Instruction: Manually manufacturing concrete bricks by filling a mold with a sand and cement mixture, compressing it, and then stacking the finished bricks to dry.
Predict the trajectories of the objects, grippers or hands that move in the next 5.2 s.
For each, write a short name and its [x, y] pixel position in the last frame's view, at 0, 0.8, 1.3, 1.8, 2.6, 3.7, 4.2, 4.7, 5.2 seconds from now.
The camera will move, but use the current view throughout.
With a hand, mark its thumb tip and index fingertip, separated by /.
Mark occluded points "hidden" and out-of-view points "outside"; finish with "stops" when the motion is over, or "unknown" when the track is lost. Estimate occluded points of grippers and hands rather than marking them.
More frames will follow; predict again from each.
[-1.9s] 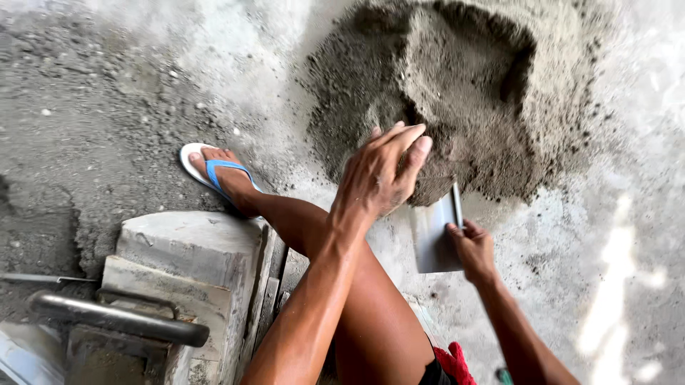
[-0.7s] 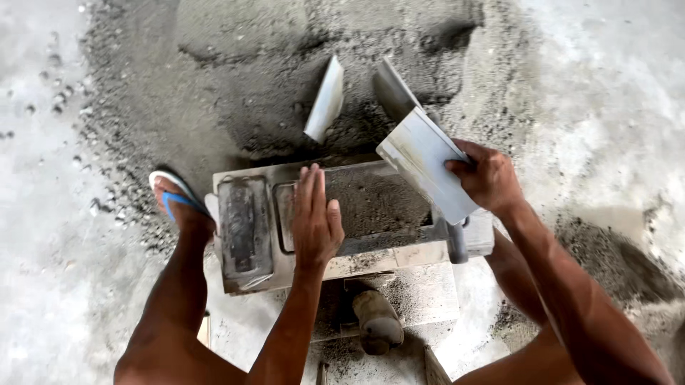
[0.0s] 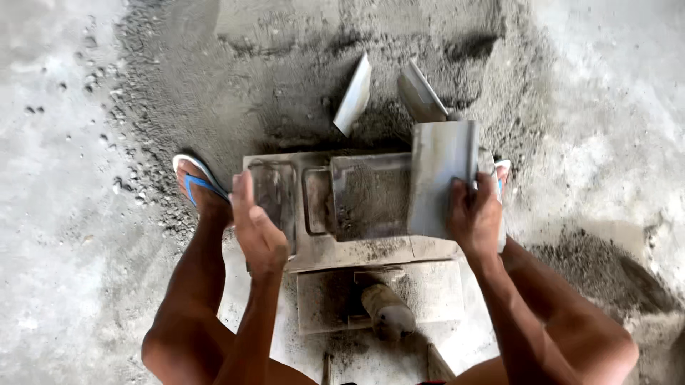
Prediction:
metal hand scraper: [443, 179] [470, 173] [431, 165] [401, 193] [473, 153] [495, 230] [458, 173] [429, 196] [460, 165]
steel brick mold with two handles: [375, 197] [396, 198] [402, 203] [391, 193] [396, 196] [395, 193] [397, 197] [390, 194] [378, 197]
left hand: [268, 199]/[262, 164] [363, 186]/[358, 160] [359, 186]/[355, 161] [330, 200]/[329, 166] [369, 184]/[362, 157] [365, 188]/[360, 160] [364, 188]/[356, 161] [368, 187]/[352, 160] [423, 77]/[443, 78]
right hand: [431, 187]/[448, 178] [474, 181]/[502, 169] [445, 162]/[457, 151] [413, 211]/[440, 200] [481, 169]/[501, 160] [492, 225]/[508, 234] [449, 199]/[466, 184] [429, 215]/[435, 205] [460, 196]/[460, 190]

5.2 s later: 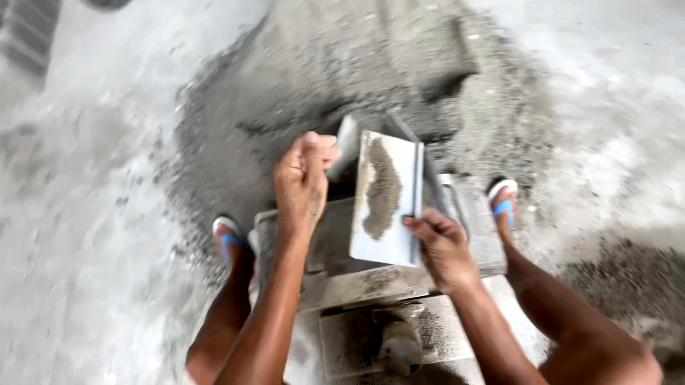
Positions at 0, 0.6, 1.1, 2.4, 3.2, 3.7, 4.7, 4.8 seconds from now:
metal hand scraper: [386, 199] outside [657, 355] stops
rectangular metal press lid: [268, 244] [268, 244] [268, 244] [382, 228] [384, 233] [373, 234] stops
steel pipe: [435, 190] [435, 190] [435, 190] [436, 211] [448, 254] [411, 205] [400, 267] [403, 274]
left hand: [319, 145]/[342, 139] outside [477, 221]/[483, 210] [384, 245]/[370, 223] [397, 248]/[376, 220] [383, 256]/[359, 214] [375, 267]/[351, 216] [375, 267]/[351, 216]
right hand: [405, 223]/[407, 218] outside [520, 229]/[515, 220] [455, 242]/[457, 240] [461, 270]/[468, 252] [391, 213]/[402, 210] [380, 248]/[390, 261] [381, 245]/[389, 265]

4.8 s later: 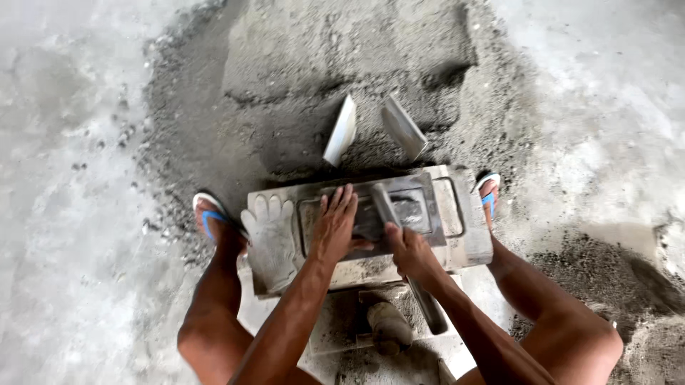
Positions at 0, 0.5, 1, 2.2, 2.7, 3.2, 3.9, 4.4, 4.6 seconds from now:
steel brick mold with two handles: [380, 217] [380, 217] [380, 217] [383, 217] [397, 316] [391, 318] [367, 311] stops
rectangular metal press lid: [379, 215] [383, 216] [385, 207] [388, 209] [398, 320] [402, 356] stops
steel pipe: [409, 257] [419, 254] [421, 263] [463, 204] stops
white work glove: [271, 240] [271, 240] [271, 240] [271, 240] [271, 240] [271, 240] [265, 228] [257, 205] [263, 233]
left hand: [377, 248]/[355, 197] [377, 247]/[355, 195] [372, 238]/[348, 189] [304, 232]/[309, 245] [336, 260]/[321, 266] [327, 306]/[327, 320] [282, 252]/[268, 235] [277, 222]/[263, 202] [286, 254]/[271, 234]
right hand: [390, 227]/[394, 248] [404, 218]/[401, 248] [415, 231]/[409, 259] [422, 160]/[419, 159] [481, 298]/[455, 304] [461, 299]/[449, 313] [350, 280]/[341, 266] [306, 201]/[289, 182] [334, 253]/[322, 232]

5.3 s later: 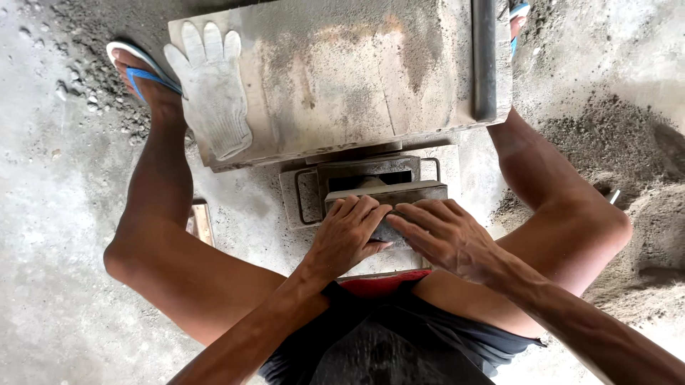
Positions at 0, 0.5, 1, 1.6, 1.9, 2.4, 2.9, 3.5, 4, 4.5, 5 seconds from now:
rectangular metal press lid: [387, 227] [258, 90] [194, 69] [195, 58] stops
fresh concrete brick: [387, 199] [387, 199] [387, 199] [386, 217] [374, 181] hidden hidden hidden outside outside outside
left hand: [389, 250]/[389, 210] [261, 116]/[229, 104] [239, 112]/[214, 96] [296, 195]/[328, 200] [267, 161]/[314, 169] unknown
right hand: [407, 241]/[390, 219] [266, 111]/[265, 96] [334, 115]/[318, 100] [447, 186]/[425, 191] [442, 137]/[415, 145] unknown

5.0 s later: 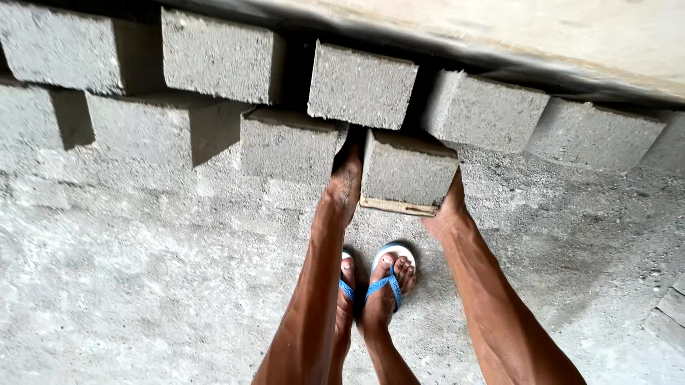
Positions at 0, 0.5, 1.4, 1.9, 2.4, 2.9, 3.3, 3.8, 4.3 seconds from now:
fresh concrete brick: [408, 173] [422, 167] hidden hidden hidden hidden hidden hidden hidden
black rectangular base plate: [398, 207] [412, 205] hidden hidden outside outside outside outside outside
left hand: [356, 146]/[358, 124] [361, 180]/[353, 158] unknown
right hand: [457, 168]/[437, 159] [447, 185]/[425, 168] unknown

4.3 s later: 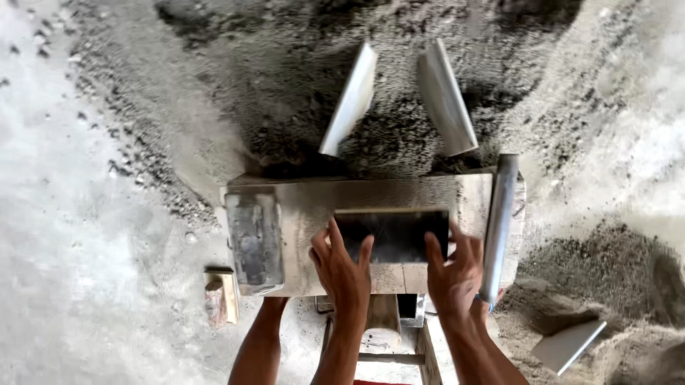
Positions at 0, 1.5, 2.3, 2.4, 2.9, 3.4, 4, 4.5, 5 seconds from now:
metal hand scraper: [350, 98] [350, 98] [350, 98] [350, 98] [358, 101] outside [291, 118] [319, 95] [332, 131]
metal hand scraper: [446, 98] [446, 98] [446, 98] [446, 98] [445, 119] outside [457, 76] [437, 80] [499, 101]
steel brick mold with two handles: [405, 308] [382, 297] [393, 252] [391, 247] [394, 238] stops
black rectangular base plate: [392, 235] [390, 267] [390, 267] [390, 267] hidden hidden hidden hidden hidden
left hand: [372, 235]/[331, 219] [323, 292]/[315, 285] [284, 241]/[297, 242] [285, 236]/[294, 241] [351, 116]/[332, 103] outside [292, 113]/[288, 123] [323, 119]/[324, 133] [333, 154]/[332, 149]
right hand: [422, 232]/[444, 220] [444, 295]/[442, 287] [499, 241]/[483, 242] [497, 238]/[482, 237] [457, 127]/[463, 111] outside [459, 92]/[466, 91] [435, 104]/[442, 96] [483, 152]/[470, 139]

